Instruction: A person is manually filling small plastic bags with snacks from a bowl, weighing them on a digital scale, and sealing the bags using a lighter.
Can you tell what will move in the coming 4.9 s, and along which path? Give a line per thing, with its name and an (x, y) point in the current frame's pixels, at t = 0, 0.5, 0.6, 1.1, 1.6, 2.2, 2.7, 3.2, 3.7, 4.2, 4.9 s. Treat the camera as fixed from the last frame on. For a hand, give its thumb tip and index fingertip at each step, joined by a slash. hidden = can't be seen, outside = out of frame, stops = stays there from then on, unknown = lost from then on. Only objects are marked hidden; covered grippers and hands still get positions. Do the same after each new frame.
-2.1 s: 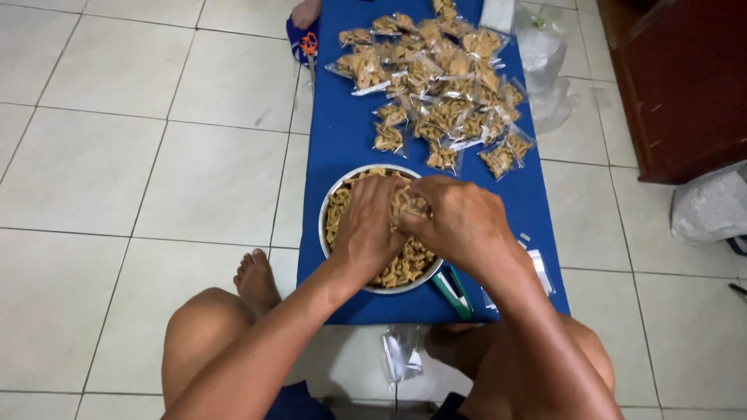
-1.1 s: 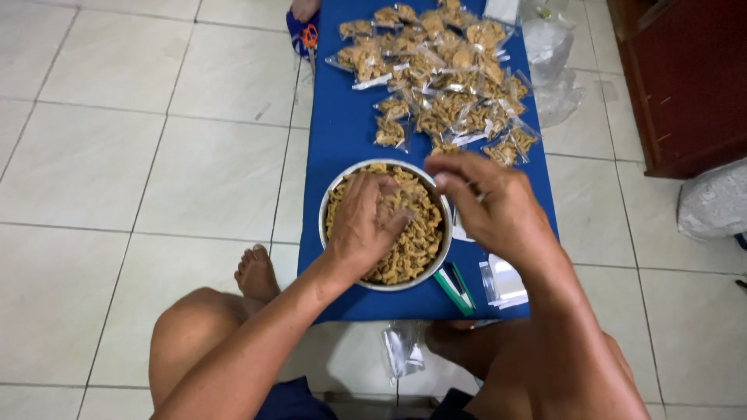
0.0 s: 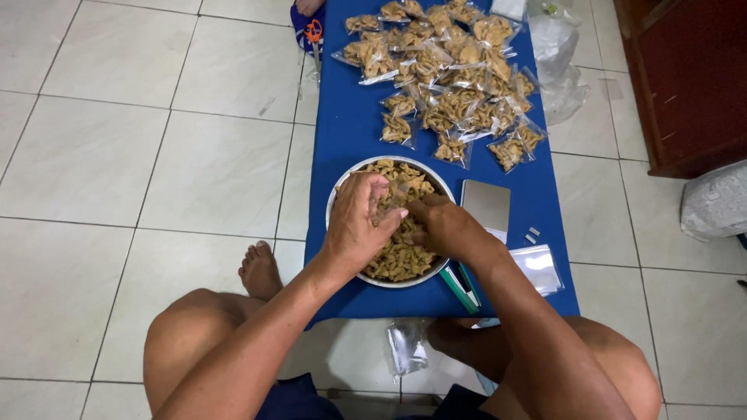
small clear plastic snack bag: (391, 199) (391, 201) (394, 201) (400, 205) (404, 209) stops
left hand: (406, 210)/(388, 183) (406, 212)/(386, 183) (404, 210)/(386, 182) (406, 219)/(390, 190) (410, 230)/(393, 198) (416, 232)/(402, 202) (424, 232)/(406, 198) (421, 225)/(402, 192) (423, 231)/(407, 195) (416, 225)/(395, 188) (411, 226)/(402, 192)
right hand: (414, 240)/(408, 209) (426, 227)/(411, 210) (433, 219)/(417, 202) (438, 214)/(427, 195) (426, 214)/(408, 197) (436, 211)/(421, 186) (428, 197)/(423, 191) (427, 201)/(423, 198) (427, 197)/(421, 193) (444, 196)/(440, 188) (430, 208)/(420, 205)

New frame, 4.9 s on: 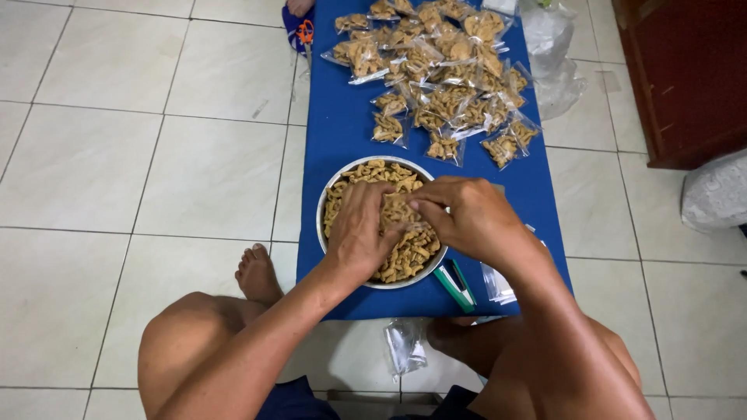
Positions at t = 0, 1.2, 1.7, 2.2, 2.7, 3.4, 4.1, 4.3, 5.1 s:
small clear plastic snack bag: (398, 210) (402, 251) (386, 223) (387, 230) (382, 221) (381, 220) (378, 221) stops
left hand: (405, 223)/(393, 189) (414, 274)/(411, 246) (389, 242)/(394, 223) (391, 244)/(395, 220) (388, 237)/(391, 219) (393, 239)/(396, 209) (390, 233)/(399, 214) stops
right hand: (421, 204)/(411, 202) (425, 260)/(416, 239) (430, 209)/(420, 195) (415, 245)/(408, 214) (417, 233)/(413, 215) (419, 195)/(408, 178) (408, 223)/(391, 207) (401, 225)/(391, 213) (390, 229)/(383, 218)

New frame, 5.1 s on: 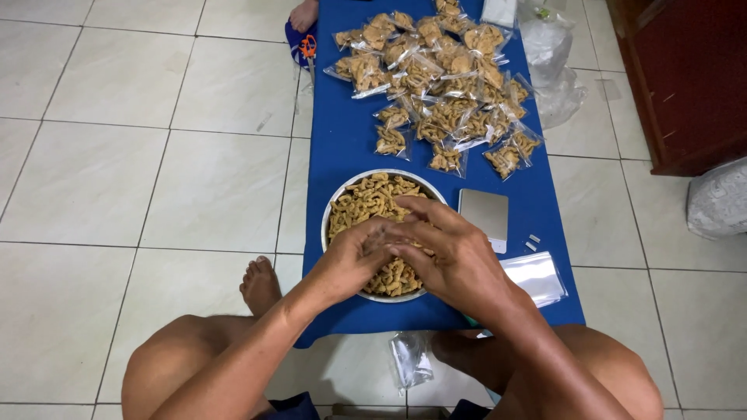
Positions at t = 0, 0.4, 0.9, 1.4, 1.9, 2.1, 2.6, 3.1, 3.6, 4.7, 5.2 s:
small clear plastic snack bag: (381, 243) (383, 255) (388, 255) (390, 250) (392, 265) (389, 258) (393, 255) (388, 244) (372, 228) (382, 233) (389, 240)
left hand: (392, 247)/(403, 235) (400, 271)/(409, 244) (398, 274)/(402, 245) (392, 257)/(401, 231) (397, 281)/(402, 246) (393, 276)/(399, 242) (399, 270)/(401, 233) (400, 268)/(397, 219) (391, 251)/(378, 208) (394, 255)/(384, 212) (399, 263)/(391, 219)
right hand: (394, 246)/(386, 235) (404, 252)/(394, 252) (419, 261)/(400, 265) (417, 252)/(405, 257) (410, 264)/(397, 248) (414, 256)/(402, 250) (426, 236)/(419, 215) (402, 260)/(400, 231) (407, 255)/(397, 224) (434, 227)/(416, 207) (413, 236)/(400, 218)

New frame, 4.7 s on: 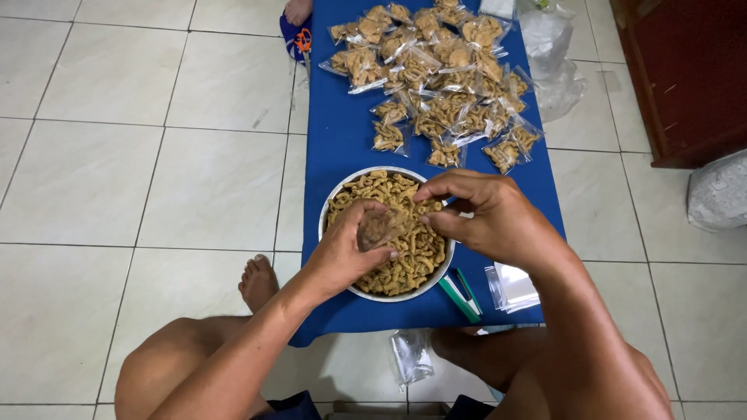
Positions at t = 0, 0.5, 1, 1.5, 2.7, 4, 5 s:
small clear plastic snack bag: (383, 226) (390, 234) (392, 231) (390, 233) (379, 225) (394, 227) (400, 221)
left hand: (395, 249)/(385, 206) (400, 257)/(392, 212) (403, 256)/(396, 215) (402, 257)/(395, 216) (395, 246)/(383, 209) (406, 255)/(400, 214) (406, 241)/(412, 222)
right hand: (435, 220)/(417, 200) (415, 230)/(402, 212) (422, 221)/(411, 195) (409, 223)/(397, 206) (409, 235)/(399, 214) (425, 208)/(414, 197) (416, 231)/(422, 218)

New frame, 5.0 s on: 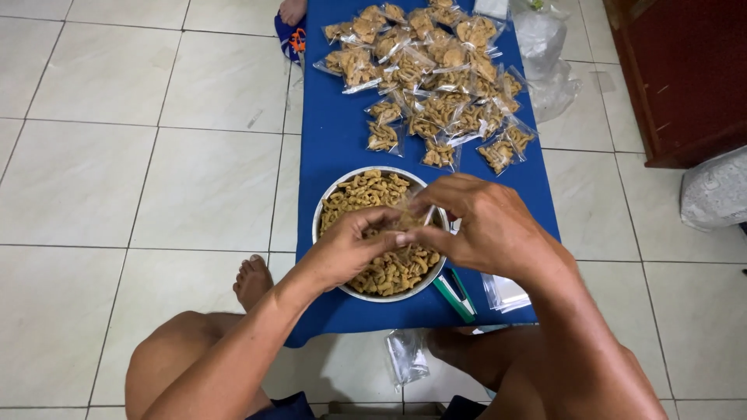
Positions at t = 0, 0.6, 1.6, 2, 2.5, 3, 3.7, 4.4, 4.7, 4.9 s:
small clear plastic snack bag: (397, 222) (395, 217) (395, 227) (389, 230) (369, 216) (376, 227) (390, 238) (366, 211) (380, 230) (385, 237)
golden snack piece: hidden hidden hidden hidden hidden (431, 212) (435, 195) hidden hidden hidden
left hand: (403, 241)/(409, 222) (402, 241)/(401, 219) (402, 255)/(406, 233) (398, 255)/(399, 234) (372, 236)/(372, 217) (380, 249)/(378, 225) (389, 260)/(390, 237) (374, 231)/(369, 205) (386, 254)/(385, 227) (391, 262)/(386, 237)
right hand: (413, 231)/(419, 218) (423, 220)/(418, 217) (417, 225)/(412, 227) (416, 224)/(413, 232) (427, 246)/(423, 230) (441, 219)/(430, 208) (445, 205)/(448, 188) (413, 227)/(408, 216) (429, 217)/(421, 206) (438, 220)/(428, 207)

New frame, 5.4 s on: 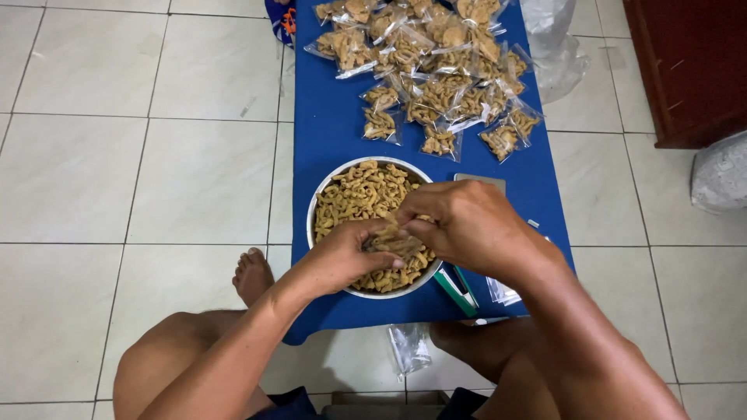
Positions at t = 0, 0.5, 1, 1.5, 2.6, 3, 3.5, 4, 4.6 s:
small clear plastic snack bag: (393, 239) (394, 242) (399, 212) (393, 205) (405, 225) (487, 183) (423, 210) (395, 178) (402, 181)
left hand: (399, 265)/(400, 235) (404, 260)/(410, 231) (407, 239)/(410, 200) (393, 183)/(386, 188) (402, 202)/(408, 197) (380, 183)/(386, 177) (425, 234)/(429, 218) (406, 196)/(405, 175) (409, 205)/(409, 181)
right hand: (410, 224)/(405, 225) (404, 226)/(399, 232) (419, 199)/(414, 197) (417, 200)/(419, 170) (408, 213)/(416, 187) (516, 169)/(516, 172) (477, 188)/(466, 180) (485, 239)/(461, 225) (482, 241)/(458, 228)

